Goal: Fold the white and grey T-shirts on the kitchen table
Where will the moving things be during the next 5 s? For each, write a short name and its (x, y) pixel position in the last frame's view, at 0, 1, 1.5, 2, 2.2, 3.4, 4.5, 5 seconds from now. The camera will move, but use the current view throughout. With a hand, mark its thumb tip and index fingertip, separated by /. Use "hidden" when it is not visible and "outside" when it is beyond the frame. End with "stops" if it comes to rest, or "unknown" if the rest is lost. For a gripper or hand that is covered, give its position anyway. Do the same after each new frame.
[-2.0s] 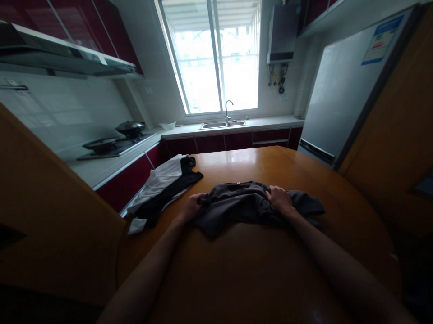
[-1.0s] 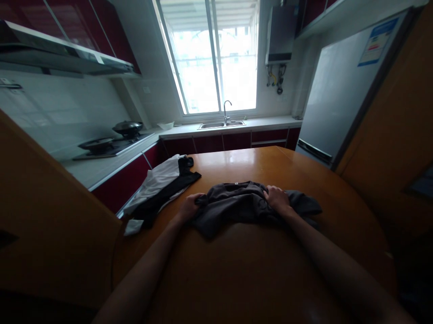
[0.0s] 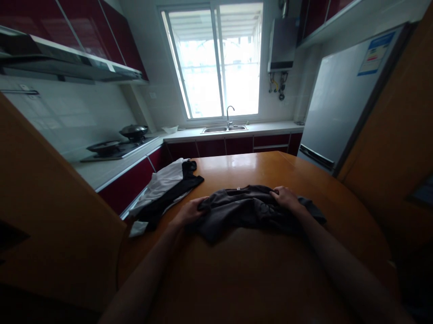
grey T-shirt: (244, 210) (179, 174) (171, 190) (171, 190) (171, 190) (170, 190) (200, 205) (211, 208)
left hand: (207, 210)/(212, 198) (174, 164)/(159, 156) (235, 213)/(231, 201) (235, 214)/(231, 202) (235, 214)/(231, 202) (199, 202)/(201, 197) (240, 221)/(242, 212) (201, 200)/(201, 191)
right hand: (271, 191)/(273, 193) (261, 196)/(259, 189) (243, 212)/(246, 199) (243, 213)/(246, 200) (243, 213)/(246, 200) (244, 213)/(247, 201) (252, 202)/(250, 200) (242, 221)/(233, 218)

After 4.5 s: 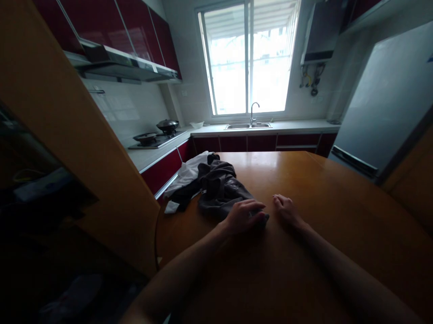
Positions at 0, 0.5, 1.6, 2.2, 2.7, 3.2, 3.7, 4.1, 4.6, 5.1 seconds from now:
grey T-shirt: (226, 193) (233, 198) (254, 196) (273, 192) (262, 162) (273, 116) (278, 195) stops
left hand: (262, 213)/(265, 206) (224, 190)/(224, 181) (232, 197)/(236, 193) (244, 201)/(248, 193) (249, 118)/(247, 120) (236, 103)/(239, 102) (240, 230)/(240, 226) (225, 177)/(227, 174) (241, 178)/(242, 174) (243, 206)/(244, 199)
right hand: (274, 198)/(271, 197) (263, 215)/(254, 211) (278, 206)/(272, 209) (312, 210)/(305, 203) (301, 124)/(297, 121) (330, 97)/(320, 93) (361, 246)/(335, 229) (320, 207)/(316, 200) (309, 206)/(313, 199) (353, 209)/(348, 209)

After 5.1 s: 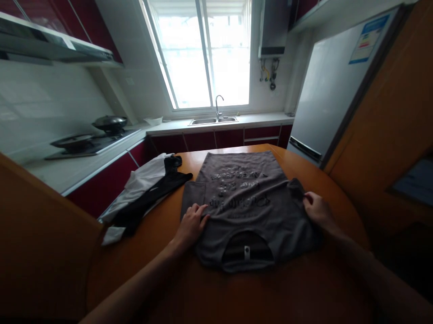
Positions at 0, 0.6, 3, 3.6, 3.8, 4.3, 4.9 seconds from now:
grey T-shirt: (241, 198) (245, 201) (236, 199) (240, 194) (239, 198) (240, 201) (242, 216)
left hand: (207, 215)/(209, 207) (182, 226)/(187, 215) (205, 158)/(203, 153) (203, 262)/(216, 247) (206, 278)/(217, 262) (213, 269)/(218, 264) (216, 316)/(218, 319)
right hand: (306, 198)/(302, 198) (321, 218)/(317, 207) (255, 148)/(258, 146) (270, 230)/(262, 222) (288, 270)/(279, 257) (287, 256)/(286, 260) (310, 296)/(312, 304)

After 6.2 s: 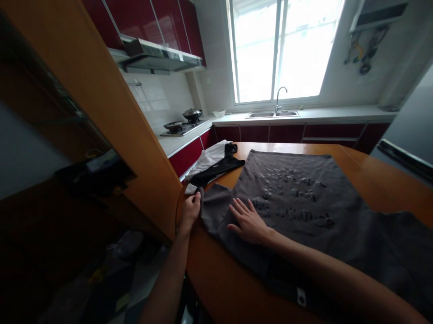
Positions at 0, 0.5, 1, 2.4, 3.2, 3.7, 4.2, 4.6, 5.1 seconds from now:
left hand: (200, 195)/(201, 198) (199, 199)/(200, 202) (196, 198)/(199, 200) (231, 188)/(236, 186) (236, 189)/(236, 189) (236, 188)/(235, 190) (233, 184)/(236, 183) (241, 219)/(245, 205) (236, 210)/(244, 200)
right hand: (228, 227)/(229, 206) (221, 256)/(215, 228) (220, 264)/(213, 231) (246, 199)/(242, 182) (251, 201)/(251, 185) (250, 202)/(251, 185) (257, 205)/(252, 190) (257, 206)/(246, 188) (260, 206)/(249, 191)

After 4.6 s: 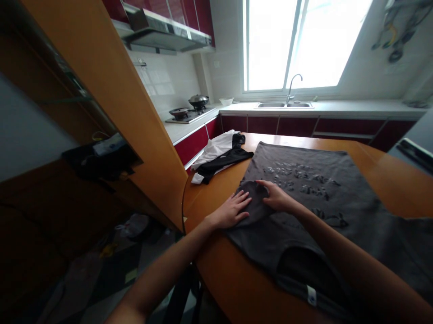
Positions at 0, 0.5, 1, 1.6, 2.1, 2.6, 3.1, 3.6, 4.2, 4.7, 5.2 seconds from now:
left hand: (249, 212)/(254, 198) (244, 203)/(253, 193) (248, 212)/(254, 199) (243, 177)/(247, 175) (239, 181)/(243, 181) (242, 178)/(248, 179) (247, 180)/(252, 180) (256, 195)/(258, 183) (256, 195)/(258, 183) (267, 205)/(270, 190) (262, 212)/(268, 198)
right hand: (266, 201)/(255, 181) (269, 201)/(258, 184) (264, 201)/(260, 190) (251, 202)/(255, 188) unknown

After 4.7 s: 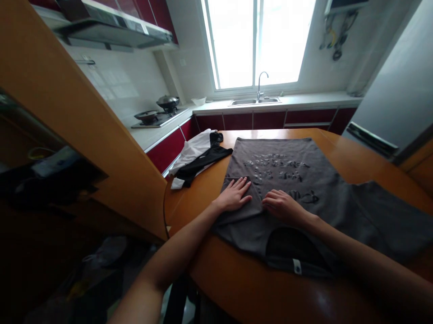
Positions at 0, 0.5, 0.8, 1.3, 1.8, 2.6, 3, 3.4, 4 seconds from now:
grey T-shirt: (281, 187) (284, 187) (285, 189) (288, 190) (289, 192) (287, 193) (288, 194) (287, 193) (285, 188)
left hand: (251, 197)/(252, 183) (247, 204)/(251, 190) (239, 209)/(244, 194) (239, 230)/(244, 205) (214, 233)/(219, 225) (214, 241)/(219, 233) (214, 240)/(218, 233) (221, 212)/(226, 204) (245, 177)/(248, 173)

